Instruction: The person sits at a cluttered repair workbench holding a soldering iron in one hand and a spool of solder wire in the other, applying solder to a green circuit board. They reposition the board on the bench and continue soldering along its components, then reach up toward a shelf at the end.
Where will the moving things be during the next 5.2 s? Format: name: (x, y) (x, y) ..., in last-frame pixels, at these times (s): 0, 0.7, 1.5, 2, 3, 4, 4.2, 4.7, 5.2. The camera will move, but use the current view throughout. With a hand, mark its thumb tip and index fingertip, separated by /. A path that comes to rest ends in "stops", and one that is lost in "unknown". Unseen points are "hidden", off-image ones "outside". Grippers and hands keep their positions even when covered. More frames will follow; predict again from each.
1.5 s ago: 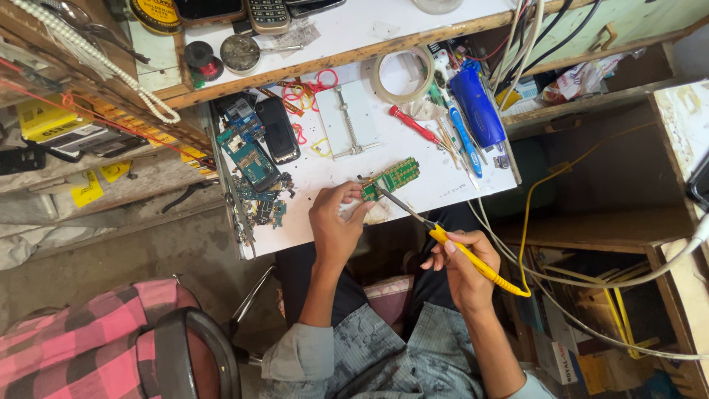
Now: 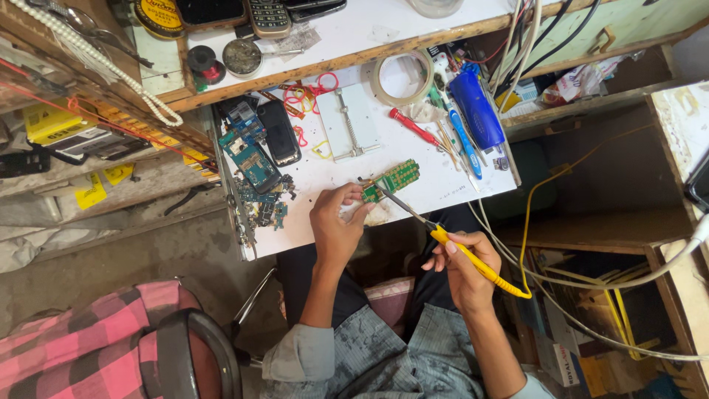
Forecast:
yellow soldering iron: (441, 234) (442, 236) (440, 235) (438, 236) (440, 236) (464, 233) (470, 234) (472, 229) (462, 224)
left hand: (371, 204)/(359, 186) (371, 205)/(360, 187) (370, 205)/(359, 187) (370, 205)/(359, 186) (370, 204)/(358, 186) (370, 204)/(355, 183) (366, 203)/(352, 188) (433, 240)/(424, 228) (464, 231)/(467, 226)
right hand: (452, 246)/(450, 238) (452, 246)/(450, 239) (452, 246)/(449, 239) (450, 246)/(448, 239) (451, 244)/(449, 238) (484, 238)/(477, 231) (489, 234)/(481, 228) (509, 219)/(472, 223) (487, 243)/(467, 242)

